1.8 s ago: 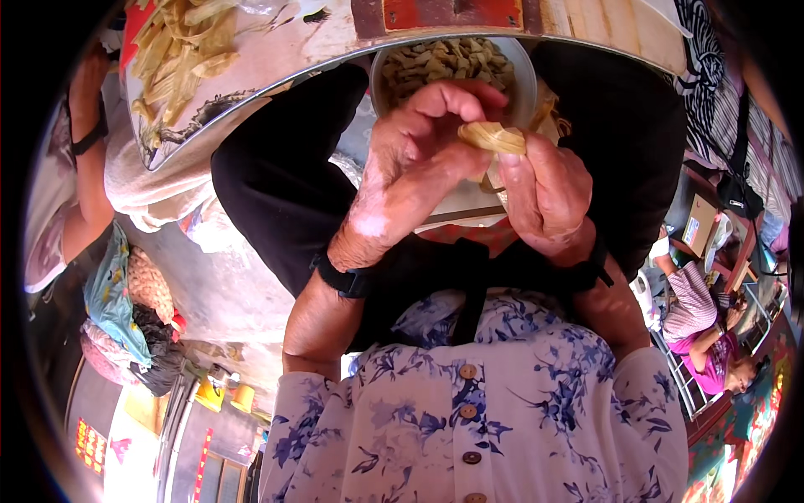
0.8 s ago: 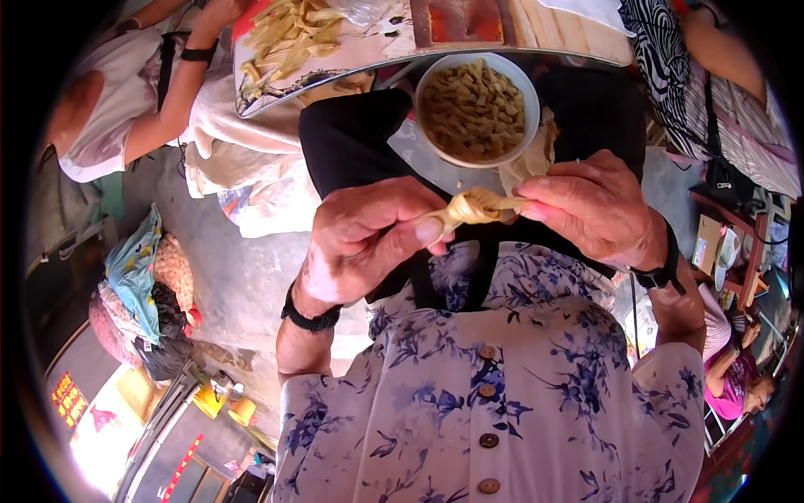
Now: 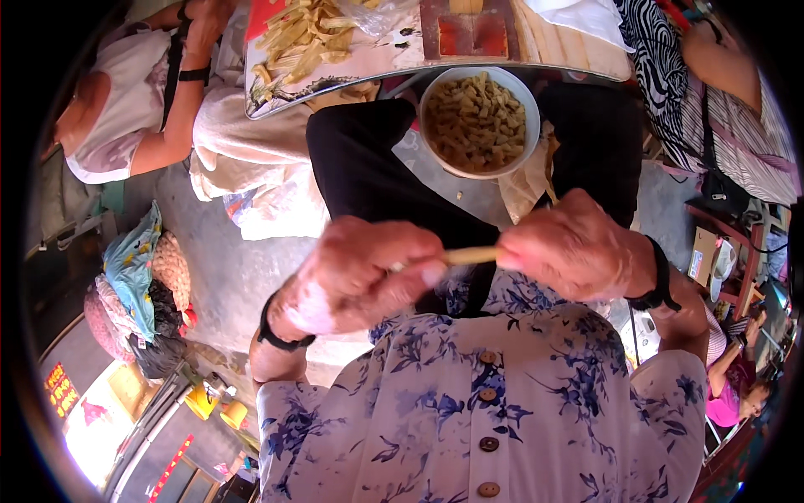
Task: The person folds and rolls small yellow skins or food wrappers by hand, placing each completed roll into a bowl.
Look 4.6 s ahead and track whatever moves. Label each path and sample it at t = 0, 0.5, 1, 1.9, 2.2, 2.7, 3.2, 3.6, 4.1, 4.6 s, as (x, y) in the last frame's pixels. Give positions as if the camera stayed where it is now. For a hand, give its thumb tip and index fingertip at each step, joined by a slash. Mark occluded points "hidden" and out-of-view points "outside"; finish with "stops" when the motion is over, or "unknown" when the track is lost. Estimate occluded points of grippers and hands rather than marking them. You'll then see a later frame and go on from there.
long yellow tofu skin strip: (477, 254) (484, 49) (490, 33) (490, 194) (472, 225) (453, 208) (385, 260) (346, 184) (447, 165) (441, 182)
yellow tofu skin knot: (400, 265) (414, 46) (441, 24) hidden hidden hidden hidden hidden hidden hidden
left hand: (435, 264)/(434, 247) (441, 46)/(437, 55) (446, 24)/(445, 34) (480, 207)/(481, 166) (446, 223)/(455, 217) (444, 218)/(449, 195) (342, 271)/(334, 271) (311, 207)/(345, 192) (452, 200)/(456, 187) (422, 183)/(412, 162)
right hand: (500, 257)/(524, 249) (508, 50)/(518, 58) (508, 38)/(512, 45) (510, 201)/(515, 201) (487, 234)/(499, 227) (451, 229)/(473, 225) (422, 267)/(451, 253) (389, 214)/(399, 208) (456, 179)/(453, 201) (454, 184)/(454, 191)

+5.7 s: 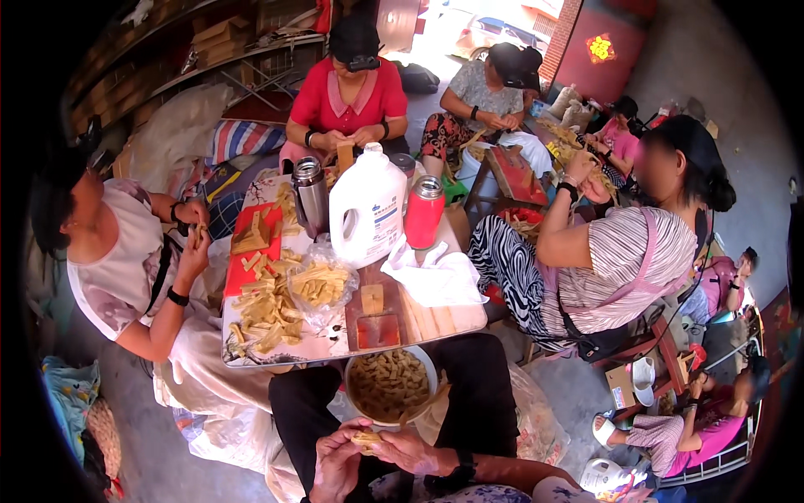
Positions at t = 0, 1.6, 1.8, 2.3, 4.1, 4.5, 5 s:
long yellow tofu skin strip: (366, 439) (380, 444) (389, 444) (408, 438) (384, 326) (387, 322) (406, 401)
yellow tofu skin knot: hidden (377, 444) (381, 444) (389, 448) (362, 325) (364, 323) (366, 364)
left hand: (359, 442)/(366, 436) (377, 445)/(386, 445) (377, 446)/(386, 450) (372, 452)/(384, 449) (359, 326)/(363, 331) (363, 323)/(361, 327) (373, 383)/(363, 357)
right hand: (370, 443)/(369, 443) (394, 445)/(396, 433) (393, 450)/(400, 438) (410, 448)/(405, 428) (397, 324)/(402, 331) (399, 323)/(407, 329) (418, 403)/(426, 406)

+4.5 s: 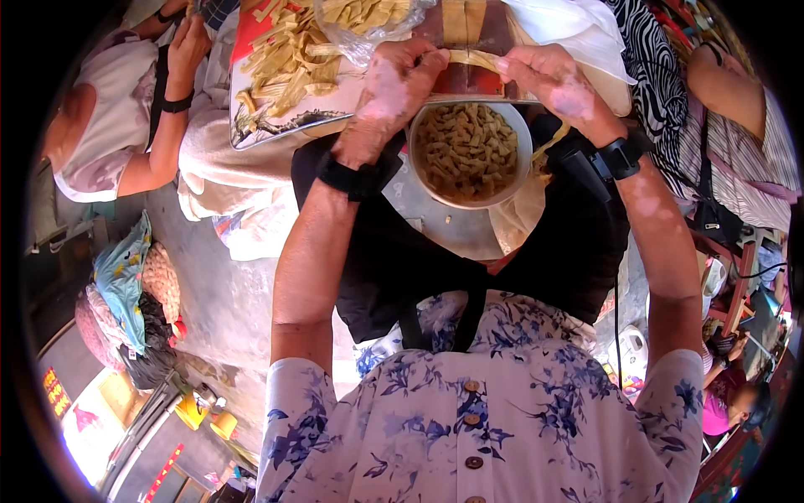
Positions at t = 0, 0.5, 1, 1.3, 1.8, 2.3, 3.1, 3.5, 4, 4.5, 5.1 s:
long yellow tofu skin strip: (482, 59) (495, 183) (478, 254) (437, 246) (439, 265) (362, 181) (442, 196) (443, 202) (436, 215) (437, 225) (454, 244)
yellow tofu skin knot: (445, 55) (442, 116) hidden hidden hidden hidden hidden hidden hidden hidden hidden
left hand: (443, 54)/(439, 63) (449, 145)/(437, 106) (471, 259)/(477, 239) (403, 238)/(407, 232) (429, 272)/(422, 263) (341, 225)/(365, 202) (452, 235)/(446, 223) (429, 237)/(420, 206) (421, 223)/(414, 200) (433, 238)/(442, 221) (446, 262)/(446, 245)
right hand: (503, 63)/(511, 75) (513, 191)/(521, 197) (487, 255)/(499, 256) (468, 258)/(481, 252) (457, 269)/(468, 266) (424, 219)/(425, 215) (452, 207)/(442, 230) (459, 199)/(443, 213) (440, 230)/(444, 234) (444, 240)/(441, 239) (454, 247)/(448, 222)

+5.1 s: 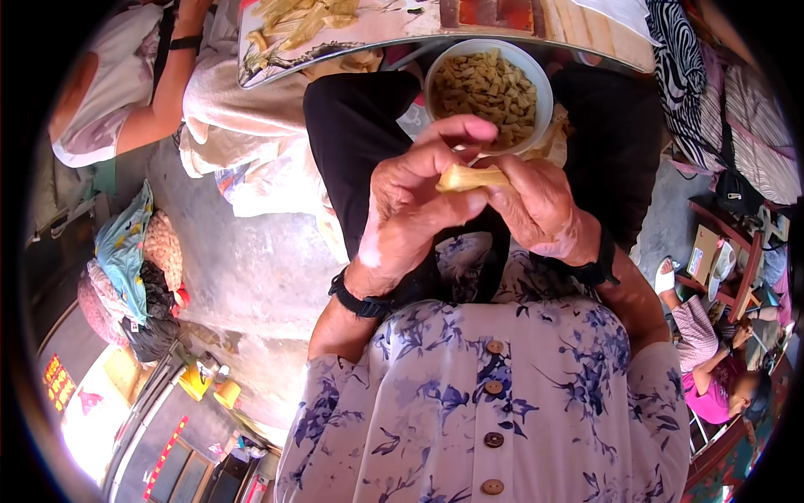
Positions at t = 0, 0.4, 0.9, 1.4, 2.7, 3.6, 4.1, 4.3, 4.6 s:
long yellow tofu skin strip: (484, 177) (497, 178) (515, 190) (504, 180) (506, 78) (531, 23) (517, 154) (502, 178) (505, 188)
yellow tofu skin knot: (465, 177) (477, 170) (482, 193) (481, 188) (440, 67) (454, 3) (484, 56) hidden hidden
left hand: (475, 195)/(476, 176) (474, 175)/(489, 185) (455, 205)/(454, 198) (491, 212)/(499, 150) (460, 69)/(457, 73) outside/(448, 10) (465, 97)/(445, 50) (475, 158)/(470, 114) (491, 203)/(499, 181)
right hand: (482, 183)/(476, 155) (501, 179)/(502, 142) (522, 204)/(530, 175) (515, 189)/(512, 172) (541, 86)/(542, 86) (549, 30)/(556, 41) (536, 162)/(538, 161) (523, 188)/(525, 189) (506, 201)/(512, 200)

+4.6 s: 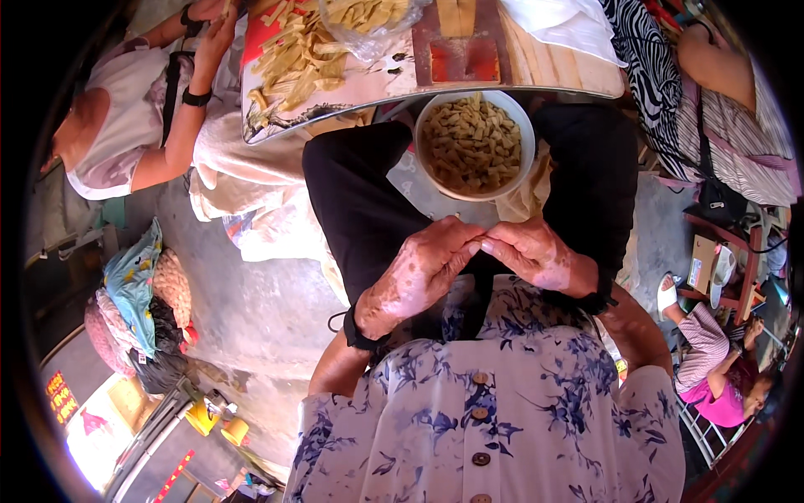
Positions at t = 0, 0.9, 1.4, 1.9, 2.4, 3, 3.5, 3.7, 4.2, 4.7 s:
long yellow tofu skin strip: (486, 233) (438, 274) (343, 204) (439, 194) (441, 199) (450, 202) (449, 218) (449, 229) (469, 212) (490, 247)
yellow tofu skin knot: hidden hidden hidden hidden hidden hidden hidden hidden (457, 211) (469, 251)
left hand: (473, 248)/(479, 227) (422, 285)/(418, 279) (337, 236)/(349, 210) (433, 237)/(446, 214) (416, 216)/(406, 184) (434, 214)/(442, 198) (432, 218)/(454, 208) (436, 230)/(453, 235) (455, 219)/(465, 223) (453, 254)/(462, 263)
right hand: (488, 244)/(494, 242) (459, 271)/(476, 266) (387, 230)/(390, 219) (444, 212)/(449, 228) (455, 195)/(437, 195) (450, 218)/(465, 221) (457, 221)/(452, 215) (457, 227)/(443, 209) (470, 216)/(475, 197) (483, 272)/(485, 228)

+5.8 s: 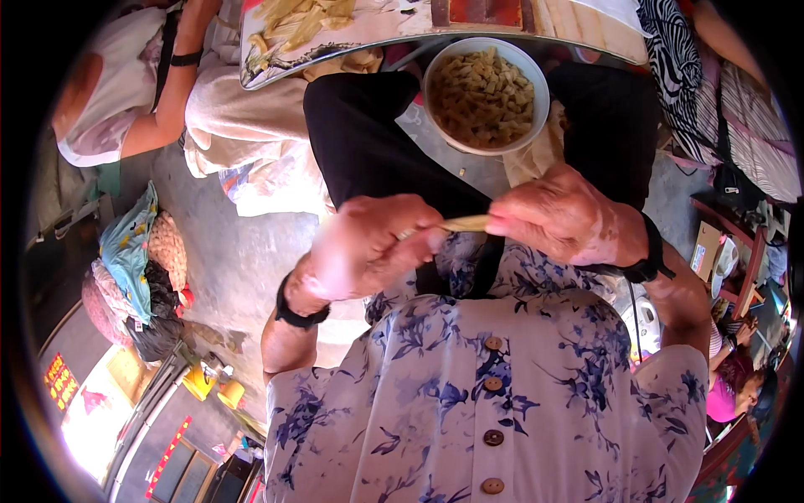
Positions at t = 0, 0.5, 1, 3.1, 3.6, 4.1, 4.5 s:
long yellow tofu skin strip: (470, 223) (466, 21) outside (456, 227) (345, 152) (451, 145) (454, 134)
yellow tofu skin knot: (408, 234) (403, 21) outside hidden hidden hidden hidden
left hand: (436, 228)/(430, 232) (433, 17)/(431, 30) outside (444, 237)/(441, 221) (269, 174)/(312, 173) (439, 199)/(452, 159) (432, 174)/(421, 157)
right hand: (493, 226)/(510, 216) (492, 20)/(502, 28) outside (474, 216)/(487, 211) (412, 166)/(423, 164) (458, 166)/(460, 176) (464, 131)/(447, 134)

